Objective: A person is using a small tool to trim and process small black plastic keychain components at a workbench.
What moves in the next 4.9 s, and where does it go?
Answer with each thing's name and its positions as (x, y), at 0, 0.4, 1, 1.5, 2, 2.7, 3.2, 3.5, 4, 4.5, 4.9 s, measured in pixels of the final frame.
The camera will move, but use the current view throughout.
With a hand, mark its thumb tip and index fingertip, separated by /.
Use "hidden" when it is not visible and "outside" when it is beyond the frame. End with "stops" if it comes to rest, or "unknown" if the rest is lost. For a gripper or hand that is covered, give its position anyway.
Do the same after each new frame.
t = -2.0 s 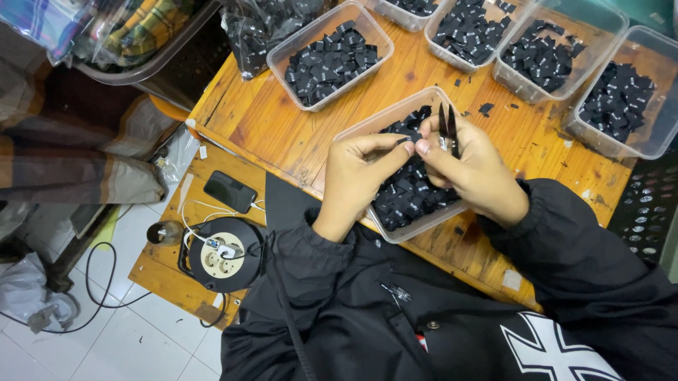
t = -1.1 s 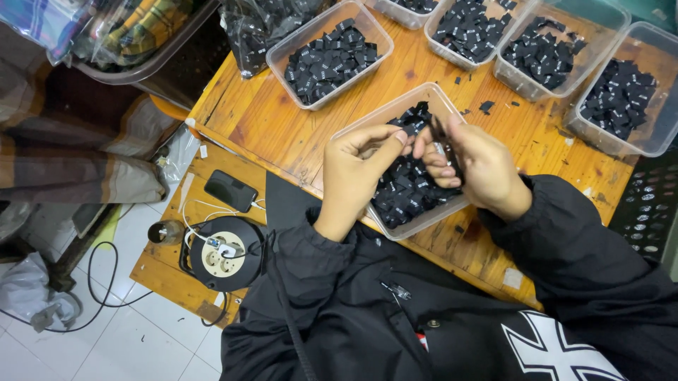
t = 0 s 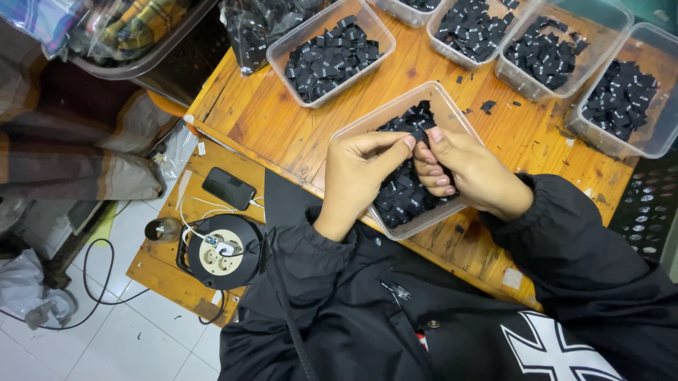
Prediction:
black thread snips: (438, 156) (446, 145) (446, 141) (525, 106) (475, 107) (476, 107) (475, 110) (472, 102) (468, 117) (465, 112) (465, 111)
small black label: (417, 133) (400, 126) (311, 45) hidden hidden hidden hidden hidden hidden hidden hidden
left hand: (412, 139)/(413, 128) (395, 131)/(401, 121) (325, 32)/(327, 56) (408, 165)/(421, 150) (420, 182)/(427, 164) (424, 173)/(424, 167) (418, 175)/(418, 170) (424, 147)/(423, 145) (414, 135)/(415, 139) (403, 128)/(408, 136) (429, 148)/(425, 125)
right hand: (431, 126)/(427, 164) (450, 111)/(427, 149) (445, 114)/(424, 150) (569, 94)/(502, 106) (486, 82)/(451, 107) (482, 85)/(452, 108) (474, 87)/(451, 110) (455, 98)/(442, 111) (432, 123)/(431, 120) (436, 110)/(433, 117) (439, 108)/(438, 117)

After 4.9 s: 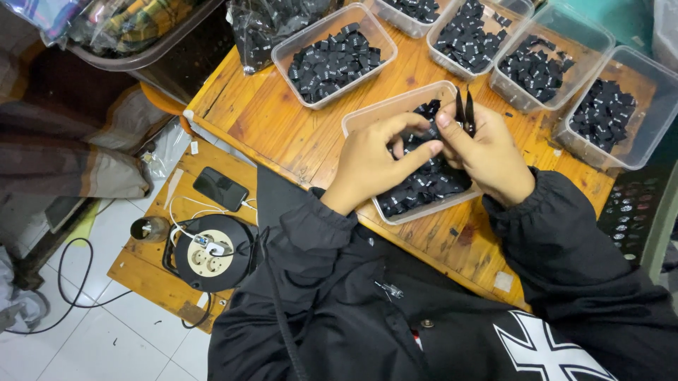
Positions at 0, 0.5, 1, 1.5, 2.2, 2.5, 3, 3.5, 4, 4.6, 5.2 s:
black thread snips: (465, 116) (444, 145) (444, 149) (443, 151) (445, 151) (444, 152) (448, 147) (445, 151) (444, 152) (448, 133) (454, 130)
left hand: (431, 149)/(428, 127) (416, 133)/(423, 131) (417, 132)/(425, 135) (418, 134)/(426, 136) (417, 134)/(425, 138) (416, 136)/(425, 140) (414, 131)/(424, 138) (415, 136)/(425, 142) (415, 136)/(422, 143) (420, 136)/(427, 133) (426, 137)/(432, 123)
right hand: (441, 112)/(439, 121) (443, 118)/(429, 149) (435, 118)/(434, 155) (434, 118)/(437, 155) (436, 118)/(436, 158) (433, 120)/(438, 157) (445, 111)/(441, 151) (436, 117)/(438, 157) (434, 117)/(439, 157) (456, 102)/(442, 144) (419, 143)/(416, 135)

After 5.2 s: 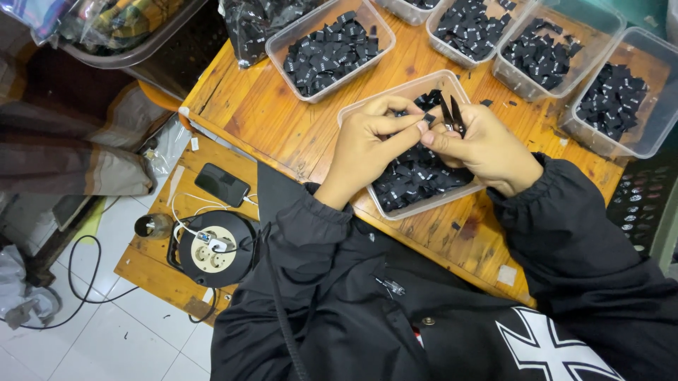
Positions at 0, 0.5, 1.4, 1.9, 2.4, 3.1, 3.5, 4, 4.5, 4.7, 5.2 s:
black thread snips: (453, 121) (457, 112) (450, 136) (449, 137) (449, 137) (449, 139) (449, 129) (467, 110) (462, 106) (461, 111) (470, 105)
small black label: (428, 120) (424, 126) (425, 114) (425, 115) (424, 115) (373, 61) hidden hidden hidden hidden hidden
left hand: (424, 129)/(429, 114) (417, 134)/(416, 131) (416, 118)/(421, 114) (416, 119)/(421, 114) (416, 119)/(421, 114) (362, 72)/(371, 73) (339, 41)/(344, 42) (407, 168)/(398, 154) (406, 132)/(412, 120) stops
right hand: (416, 135)/(414, 127) (429, 125)/(427, 121) (445, 101)/(431, 140) (443, 101)/(439, 141) (442, 100)/(442, 140) (447, 110)/(434, 153) (445, 104)/(439, 145) (485, 78)/(451, 120) (441, 108)/(426, 102) (431, 121)/(426, 111) (451, 102)/(445, 102)

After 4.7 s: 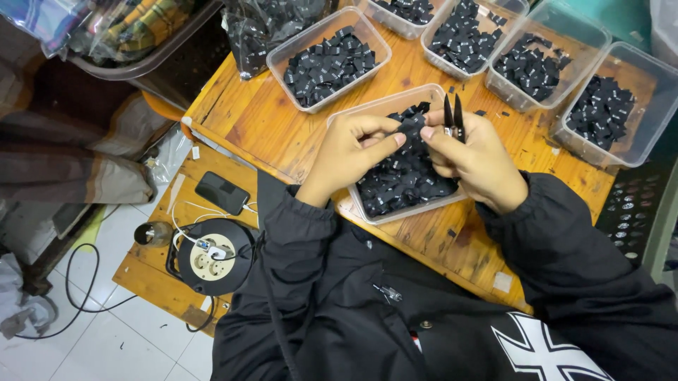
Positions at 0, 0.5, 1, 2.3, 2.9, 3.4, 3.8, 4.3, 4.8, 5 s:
small black label: hidden hidden hidden hidden hidden (404, 140) (412, 136) (409, 138) (418, 139) (423, 138)
left hand: (402, 141)/(407, 130) (402, 138)/(406, 130) (398, 133)/(403, 123) (409, 172)/(413, 152) (414, 176)/(411, 172) (397, 146)/(401, 145) (396, 148)/(399, 143) (401, 153)/(395, 146) (392, 147)/(396, 149) (383, 142)/(394, 146)
right hand: (425, 131)/(420, 122) (444, 113)/(439, 113) (434, 119)/(432, 130) (433, 121)/(426, 117) (444, 110)/(429, 112) (411, 147)/(412, 137) (424, 134)/(423, 129) (414, 145)/(416, 138) (425, 134)/(417, 133) (440, 116)/(421, 128)

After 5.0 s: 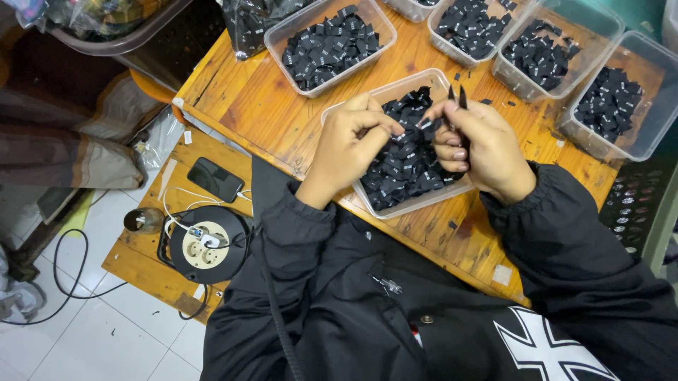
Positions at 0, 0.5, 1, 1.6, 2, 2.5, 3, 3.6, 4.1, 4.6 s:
black thread snips: (460, 119) (471, 106) (458, 112) (457, 113) (454, 115) stops
small black label piece: hidden hidden (419, 112) (426, 107) (418, 116) (411, 113) (405, 111) (407, 115) (411, 128) (410, 123)
left hand: (389, 129)/(400, 133) (396, 178)/(406, 125) (402, 133)/(415, 110) (403, 154)/(413, 109) (411, 127)/(413, 125) (402, 119)/(407, 121) (395, 117)/(400, 125) (404, 129)/(398, 127) (409, 146)/(408, 139) (414, 136)/(421, 105)
right hand: (449, 103)/(429, 115) (462, 95)/(438, 92) (432, 116)/(423, 103) (430, 115)/(431, 110) (429, 118)/(429, 115) (447, 101)/(430, 112) (435, 114)/(419, 115) (422, 126)/(422, 121) (418, 127)/(417, 120) (419, 126)/(421, 115)

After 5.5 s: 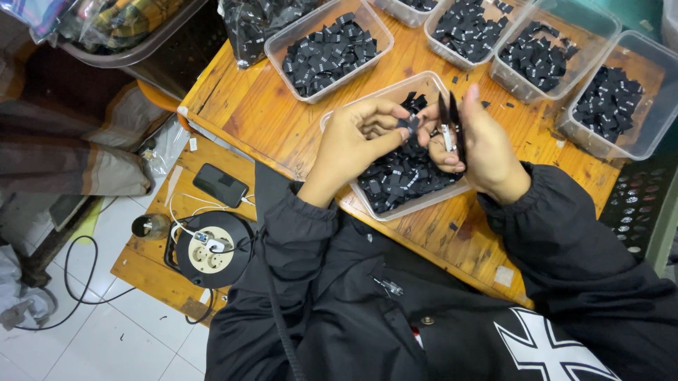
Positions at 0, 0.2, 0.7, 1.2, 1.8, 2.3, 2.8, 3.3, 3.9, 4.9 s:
black thread snips: (450, 126) (436, 142) (430, 145) (430, 143) (429, 144) (429, 145) (429, 145) (430, 145) (429, 146) (438, 129)
left hand: (406, 134)/(405, 110) (401, 126)/(399, 111) (400, 120)/(400, 108) (401, 124)/(402, 110) stops
right hand: (476, 84)/(418, 121) (433, 115)/(407, 146) (427, 116)/(413, 153) (426, 116)/(422, 155) (422, 114)/(425, 153) (422, 116)/(427, 156) (422, 115)/(426, 156) (422, 115)/(426, 156) (420, 117)/(427, 155) (405, 145)/(408, 134)

